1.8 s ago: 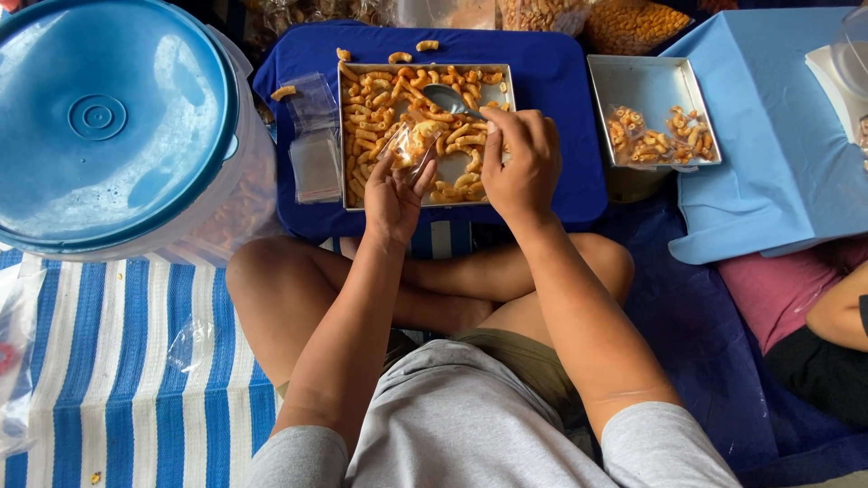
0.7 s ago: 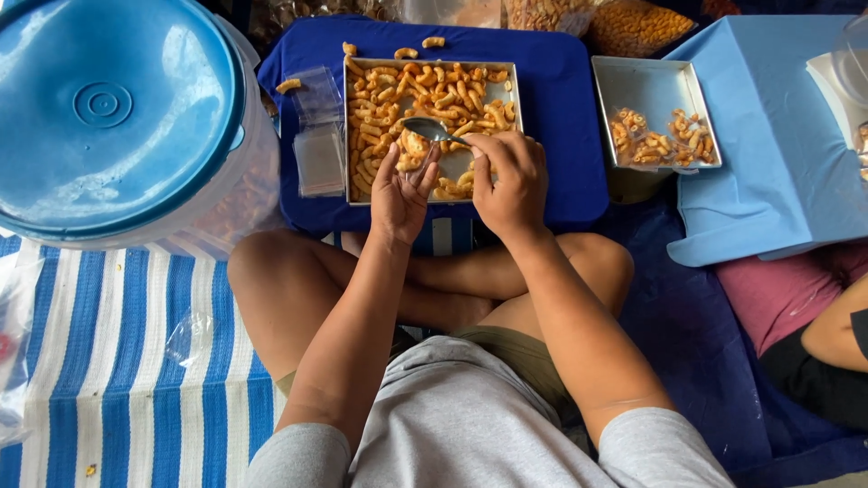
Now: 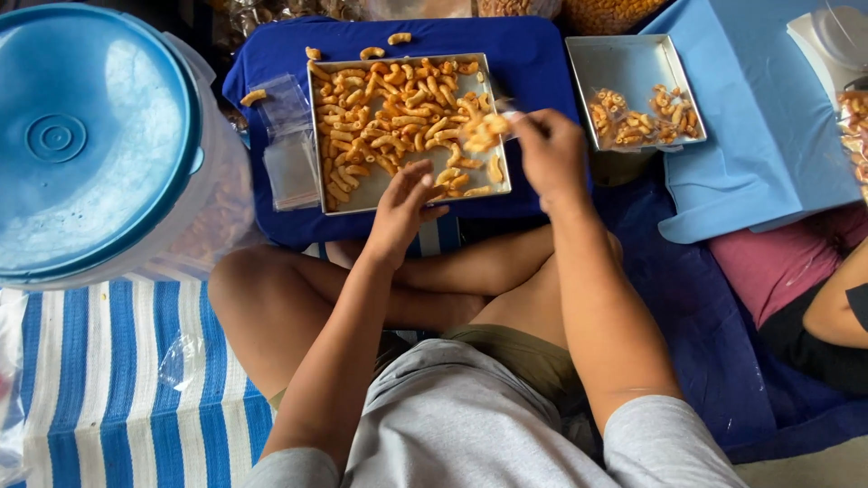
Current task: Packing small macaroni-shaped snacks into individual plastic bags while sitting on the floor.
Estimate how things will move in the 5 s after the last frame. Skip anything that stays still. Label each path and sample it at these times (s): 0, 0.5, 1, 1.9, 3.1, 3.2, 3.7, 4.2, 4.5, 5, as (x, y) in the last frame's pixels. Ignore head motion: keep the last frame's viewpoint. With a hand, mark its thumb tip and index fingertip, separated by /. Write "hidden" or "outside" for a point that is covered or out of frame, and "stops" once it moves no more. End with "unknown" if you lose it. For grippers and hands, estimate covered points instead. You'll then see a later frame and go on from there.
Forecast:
metal spoon: (522, 119) (746, 76) (704, 101) (475, 195) (426, 225) (446, 217) (461, 233) (432, 261) (438, 268) (400, 290)
small clear plastic snack bag: (487, 129) (679, 102) (638, 118) hidden hidden hidden hidden hidden hidden hidden
small clear plastic snack bag: hidden hidden hidden (325, 192) (407, 229) (434, 219) (449, 235) (419, 251) (420, 261) (415, 248)
empty clear plastic bag: hidden hidden (279, 165) (323, 190) (371, 239) (340, 229) (285, 167) stops
left hand: (424, 176)/(425, 159) (339, 221)/(333, 201) (297, 203)/(295, 186) (297, 203)/(321, 202) (367, 241)/(361, 229) (337, 228)/(332, 216) (294, 205)/(289, 166) (407, 263)/(399, 241) (405, 271)/(407, 252) (404, 257)/(402, 258)
right hand: (513, 113)/(516, 122) (683, 85)/(682, 87) (661, 144)/(667, 130) (477, 203)/(478, 193) (429, 230)/(423, 225) (445, 220)/(436, 218) (462, 237)/(452, 239) (436, 258)/(426, 256) (436, 260)/(427, 265) (405, 275)/(417, 265)

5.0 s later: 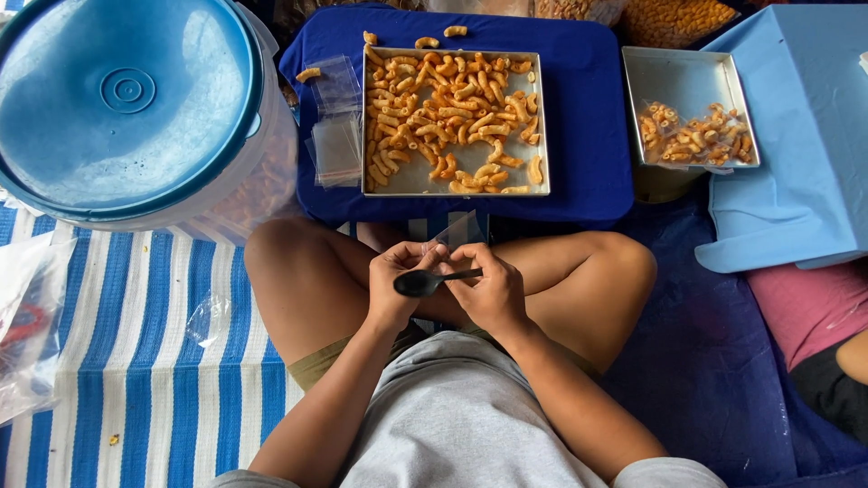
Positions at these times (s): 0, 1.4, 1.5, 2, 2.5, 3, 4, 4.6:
metal spoon: (434, 279) (447, 256) (447, 254) (454, 251) (434, 265) (531, 110) (507, 90) (459, 168)
small clear plastic snack bag: (454, 240) (448, 251) (448, 251) (448, 254) (427, 263) (410, 253) (416, 213) (434, 154)
left hand: (442, 247)/(439, 249) (432, 282)/(444, 270) (433, 282)/(447, 271) (425, 288)/(449, 272) (421, 275)/(427, 266) (409, 271)/(416, 267) (408, 223)/(412, 219) (426, 170)/(425, 150)
right hand: (441, 265)/(455, 257) (460, 265)/(459, 264) (459, 264)/(460, 264) (460, 265)/(462, 265) (442, 270)/(444, 259) (562, 117)/(559, 119) (540, 95)/(524, 93) (493, 169)/(482, 167)

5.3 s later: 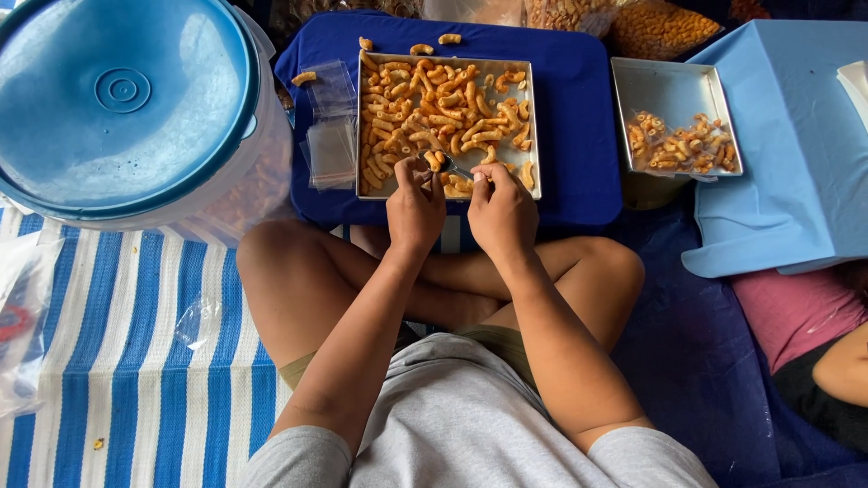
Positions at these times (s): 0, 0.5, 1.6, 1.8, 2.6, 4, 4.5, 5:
metal spoon: (454, 168) (456, 164) (459, 178) (461, 179) (458, 186) (442, 154) (438, 143) (491, 145)
small clear plastic snack bag: (431, 165) (432, 167) (437, 179) (437, 183) (447, 188) (351, 167) (402, 162) (364, 167)
left hand: (433, 175)/(425, 170) (443, 185)/(420, 180) (402, 164)/(421, 156) (406, 169)/(421, 163) (416, 174)/(435, 165) (313, 169)/(335, 170) (367, 152)/(389, 157) (328, 169)/(350, 169)
right hand: (480, 175)/(474, 170) (486, 173)/(478, 169) (489, 183)/(481, 178) (496, 180)/(486, 179) (487, 187)/(480, 185) (470, 156)/(458, 155) (481, 135)/(467, 133) (515, 145)/(509, 143)

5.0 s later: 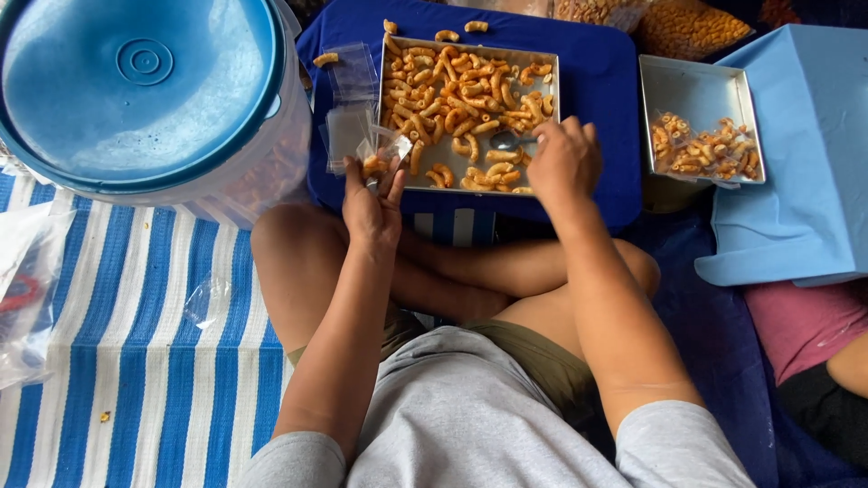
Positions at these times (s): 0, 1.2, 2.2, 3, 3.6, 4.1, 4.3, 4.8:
metal spoon: (515, 140) (467, 146) (480, 128) (474, 137) (465, 107) (444, 168) (478, 151) (476, 104)
small clear plastic snack bag: (384, 155) (437, 163) (395, 143) (393, 145) (411, 139) (412, 91) (412, 89) (440, 132)
left hand: (348, 155)/(369, 156) (400, 152)/(419, 157) (364, 139)/(383, 145) (362, 144)/(374, 147) (382, 142)/(398, 142) (383, 100)/(394, 89) (379, 99)/(391, 87) (412, 127)/(431, 121)
right hand: (540, 141)/(534, 138) (498, 134)/(488, 134) (520, 124)/(506, 124) (512, 137)/(496, 134) (509, 118)/(492, 108) (474, 164)/(464, 163) (503, 151)/(490, 149) (514, 100)/(501, 98)

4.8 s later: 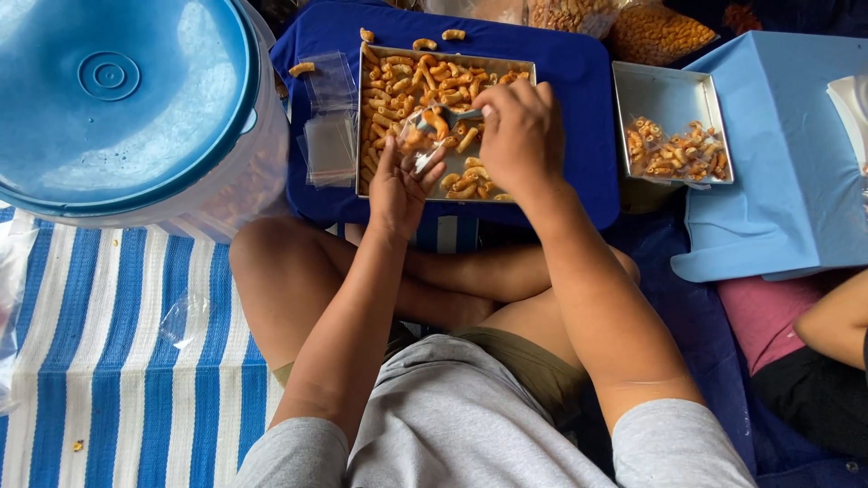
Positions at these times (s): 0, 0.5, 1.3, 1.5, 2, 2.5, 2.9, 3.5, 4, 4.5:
metal spoon: (457, 114) (461, 99) (444, 136) (466, 121) (453, 146) (465, 140) (456, 148) (461, 143) (433, 130) (428, 156)
small clear plastic snack bag: (422, 141) (425, 138) (427, 159) (430, 147) (411, 159) (412, 161) (410, 154) (369, 151) (322, 184) (318, 182)
left hand: (393, 137)/(413, 130) (397, 144)/(420, 136) (404, 145)/(429, 146) (400, 147)/(425, 150) (406, 151)/(410, 154) (417, 147)/(405, 145) (404, 145)/(406, 142) (335, 148)/(362, 143) (294, 182)/(326, 175) (284, 184)/(321, 171)
right hand: (495, 109)/(482, 107) (511, 104)/(489, 100) (494, 139)/(477, 137) (513, 135)/(492, 131) (505, 155)/(485, 152) (514, 156)/(494, 147) (501, 160)/(481, 148) (503, 157)/(484, 145) (471, 147)/(456, 140) (458, 152)/(442, 151)

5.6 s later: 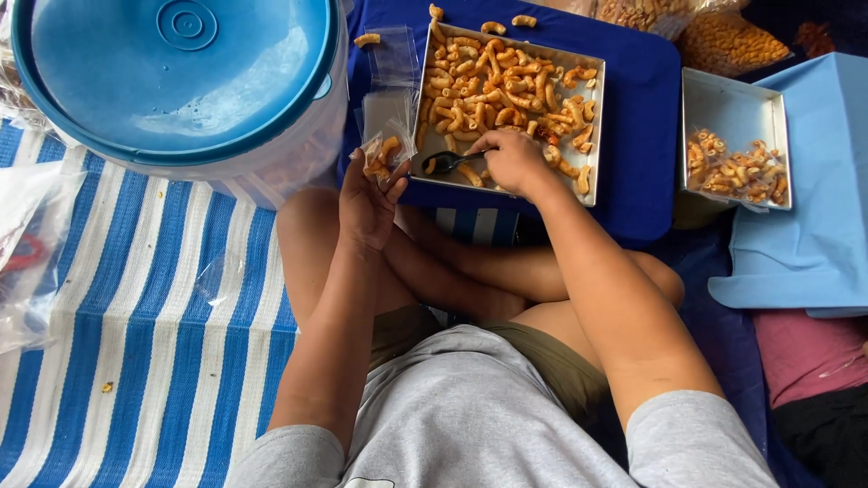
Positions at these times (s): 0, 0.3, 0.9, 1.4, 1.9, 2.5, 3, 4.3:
metal spoon: (453, 160) (473, 119) (544, 101) (556, 132) (620, 103) (577, 90) (575, 88) (534, 125)
small clear plastic snack bag: (384, 153) (393, 156) (398, 154) (397, 154) (398, 159) (400, 166) (429, 147) (497, 143)
left hand: (356, 150)/(389, 147) (364, 149)/(390, 146) (369, 150)/(395, 147) (367, 150)/(396, 152) (371, 155)/(396, 154) (374, 160)/(396, 152) (399, 141)/(415, 143) (476, 125)/(486, 130)
right hand: (488, 150)/(472, 153) (515, 115)/(495, 113) (598, 108)/(570, 97) (576, 157)/(568, 143) (636, 128)/(633, 116) (598, 105)/(587, 94) (595, 109)/(590, 96) (583, 141)/(565, 130)

